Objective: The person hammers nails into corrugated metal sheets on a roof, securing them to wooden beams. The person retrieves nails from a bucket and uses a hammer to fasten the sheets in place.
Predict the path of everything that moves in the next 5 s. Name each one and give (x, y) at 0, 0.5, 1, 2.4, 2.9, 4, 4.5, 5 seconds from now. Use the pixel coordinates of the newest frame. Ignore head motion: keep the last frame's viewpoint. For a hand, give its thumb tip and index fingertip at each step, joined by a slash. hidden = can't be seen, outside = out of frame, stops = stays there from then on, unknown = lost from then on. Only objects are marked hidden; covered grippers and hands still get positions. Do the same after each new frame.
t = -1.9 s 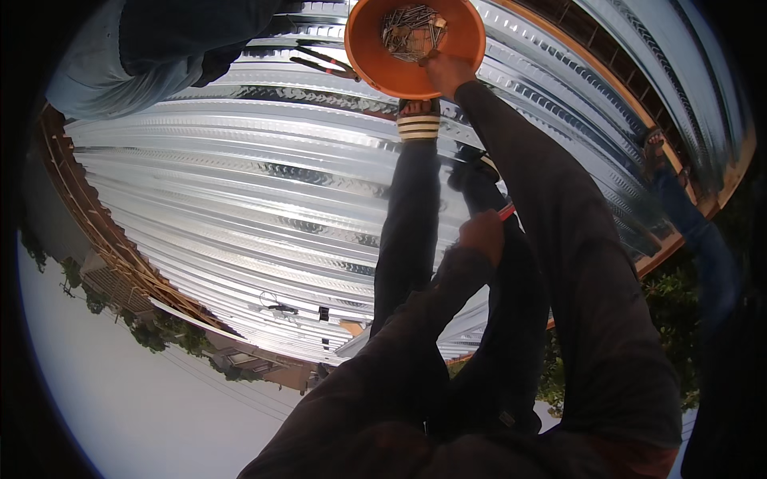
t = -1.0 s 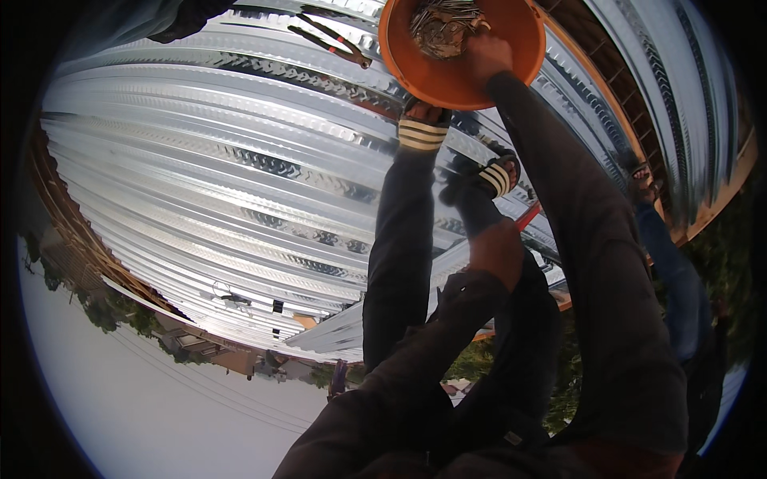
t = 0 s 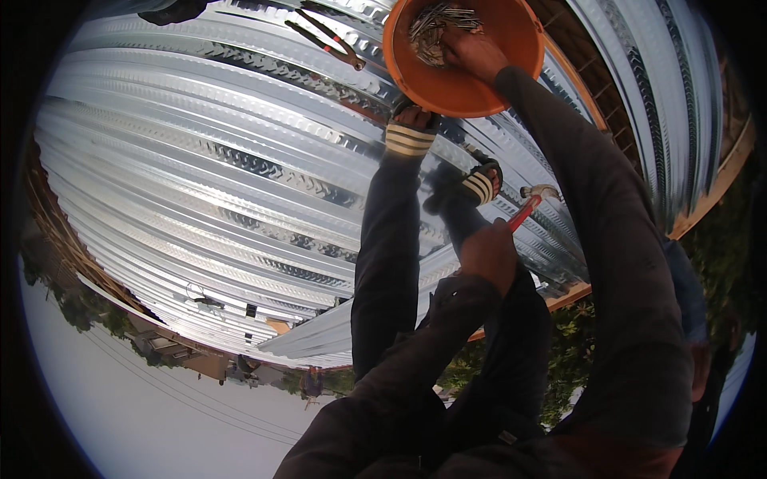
red-handled claw hammer: (521, 216) (518, 222) (519, 227) (565, 400) (566, 345) (568, 356) (644, 297) (623, 323)
handful of steel nails: hidden hidden (442, 48) hidden hidden (539, 388) (586, 375) hidden
left hand: (503, 238)/(500, 238) (504, 239)/(502, 239) (508, 237)/(506, 240) (548, 415)/(537, 408) (538, 365)/(533, 356) (563, 360)/(563, 357) (634, 304)/(639, 297) (613, 331)/(610, 333)
right hand: (449, 51)/(442, 44) (428, 61)/(428, 59) (425, 65)/(428, 66) (539, 400)/(537, 391) (549, 380)/(537, 373) (537, 389)/(535, 392) (586, 380)/(589, 369) (624, 360)/(620, 363)

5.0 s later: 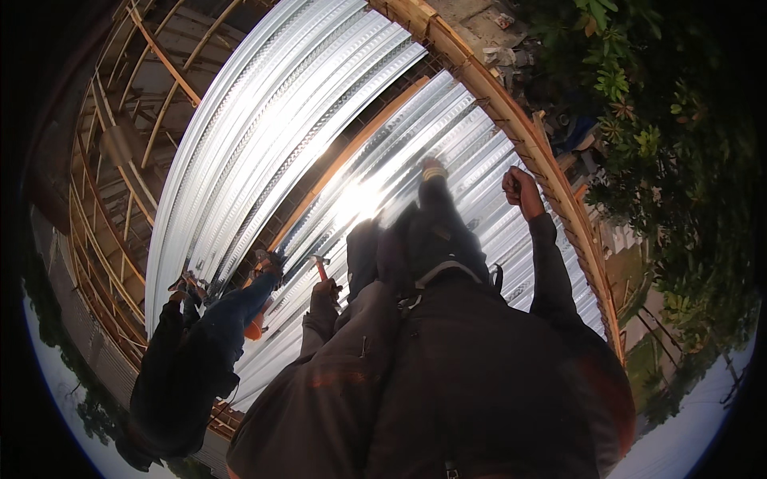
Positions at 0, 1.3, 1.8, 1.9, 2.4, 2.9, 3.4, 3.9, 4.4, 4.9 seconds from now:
red-handled claw hammer: (322, 274) (347, 165) (341, 153) (338, 150) (345, 170) (347, 181) (338, 157) (361, 194) (330, 136) (331, 129)
handful of steel nails: hidden (367, 165) (363, 131) (360, 119) (355, 96) hidden hidden hidden (376, 80) (389, 96)
left hand: (332, 284)/(334, 287) (358, 164)/(361, 165) (339, 152)/(346, 148) (336, 147)/(343, 144) (345, 168)/(353, 165) (350, 179)/(359, 175) (348, 156)/(348, 158) (365, 194)/(366, 193) (337, 137)/(339, 142) (337, 132)/(339, 137)
right hand: (512, 168)/(514, 183) (370, 168)/(366, 170) (359, 129)/(363, 134) (354, 114)/(355, 119) (353, 95)/(348, 94) (348, 86)/(343, 85) (350, 91)/(344, 90) (341, 81)/(339, 80) (366, 77)/(366, 78) (384, 95)/(385, 95)

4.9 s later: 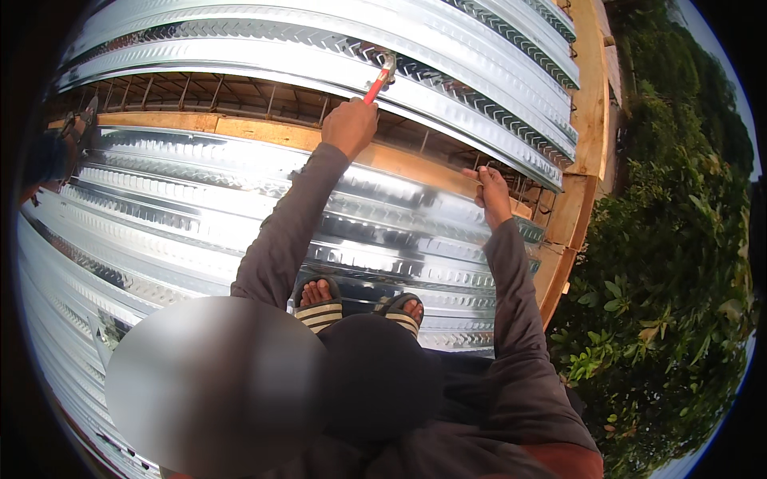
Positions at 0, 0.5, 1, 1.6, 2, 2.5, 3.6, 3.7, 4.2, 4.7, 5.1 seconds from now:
red-handled claw hammer: (374, 91) (386, 87) (391, 84) (316, 74) (397, 105) (405, 113) (404, 111) (415, 110) (408, 106) (418, 102) (403, 96)
steel nail: hidden (527, 215) (488, 154) (385, 71) (389, 75) (388, 75) (389, 79) (390, 80) (386, 76) hidden hidden
handful of steel nails: (483, 176) (538, 222) (501, 161) hidden hidden hidden hidden hidden hidden (435, 65) (435, 63)
left hand: (376, 106)/(361, 116) (387, 101)/(369, 107) (391, 98)/(372, 103) (321, 90)/(297, 102) (415, 109)/(409, 118) (427, 116)/(417, 122) (427, 110)/(426, 123) (428, 111)/(426, 124) (434, 107)/(429, 118) (434, 102)/(426, 111) (431, 97)/(425, 106)
right hand: (484, 167)/(478, 166) (525, 224)/(521, 223) (491, 156)/(487, 156) (399, 79)/(389, 76) (406, 72)/(394, 72) (403, 71)/(392, 71) (402, 74)/(393, 75) (402, 74)/(394, 75) (399, 73)/(391, 73) (424, 70)/(422, 54) (424, 68)/(421, 55)

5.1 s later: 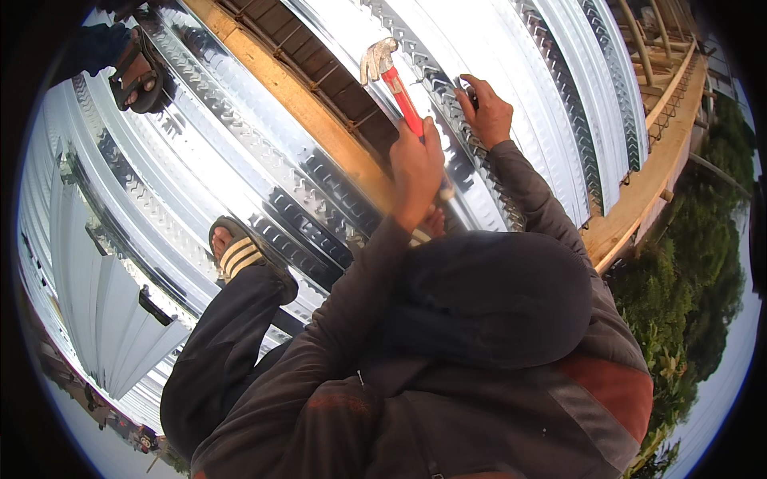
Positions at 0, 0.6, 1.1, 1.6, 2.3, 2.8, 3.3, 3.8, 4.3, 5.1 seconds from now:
red-handled claw hammer: (407, 110) (403, 116) (376, 87) (407, 120) (419, 126) (422, 153) (456, 212) (491, 174) (541, 157) (511, 275)
left hand: (432, 128)/(424, 133) (423, 128)/(419, 136) (399, 95)/(401, 118) (427, 137)/(425, 151) (433, 138)/(438, 155) (421, 172)/(417, 171) (446, 232)/(438, 230) (481, 189)/(466, 179) (530, 160)/(519, 145) (506, 265)/(509, 253)
right hand: (458, 95)/(463, 80) (465, 90)/(466, 76) (463, 90)/(461, 75) (467, 90)/(464, 74) (467, 89)/(465, 73) (433, 210)/(428, 190) (433, 229)/(461, 208) (470, 220)/(474, 206) (505, 211)/(503, 206) (589, 315)/(586, 314)

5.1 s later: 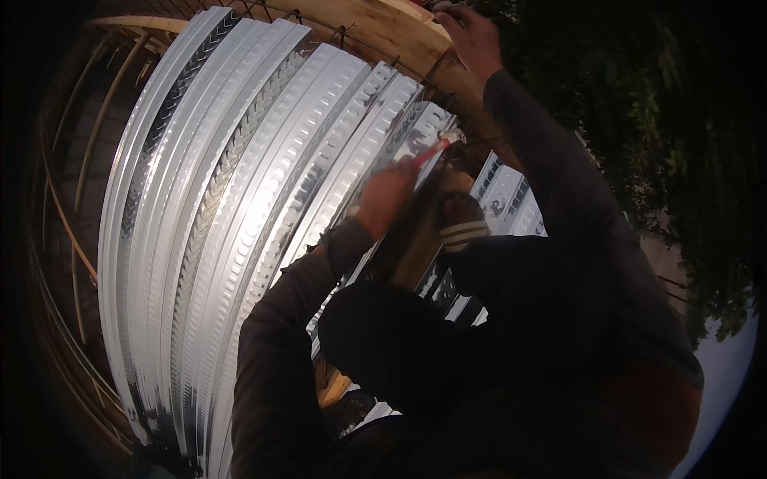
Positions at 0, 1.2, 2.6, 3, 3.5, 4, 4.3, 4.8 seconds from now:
red-handled claw hammer: (425, 156) (388, 133) (391, 139) (395, 143) (374, 137) (387, 142) (401, 147) (397, 150)
left hand: (416, 171)/(402, 169) (383, 153)/(369, 153) (382, 153)/(373, 151) (382, 156)/(373, 152) (365, 152)/(356, 149) (381, 154)/(371, 151) (391, 157)/(384, 150) (383, 166)/(376, 157)
right hand: (442, 19)/(445, 15) (401, 133)/(401, 136) (393, 143)/(394, 145) (372, 141)/(379, 141) (389, 133)/(392, 137) (390, 137)/(387, 138) (388, 138)/(390, 136) (400, 140)/(393, 138)

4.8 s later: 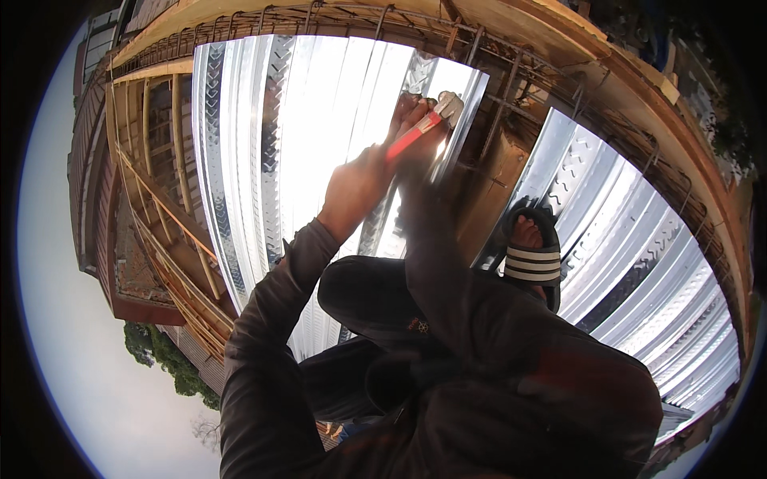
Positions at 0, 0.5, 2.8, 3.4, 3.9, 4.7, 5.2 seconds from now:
red-handled claw hammer: (407, 138) (409, 141) (387, 144) (381, 166) (359, 137) (409, 110) (353, 124)
left hand: (392, 163)/(380, 156) (397, 163)/(389, 160) (381, 172)/(368, 170) (381, 191)/(364, 190) (367, 156)/(354, 163) (407, 132)/(388, 133) (356, 146)/(342, 167)
right hand: (425, 111)/(420, 105) (426, 106)/(423, 102) (422, 101)/(432, 102) (434, 93)/(447, 89) (437, 87)/(453, 86) (430, 93)/(455, 88) (452, 114)/(450, 125)

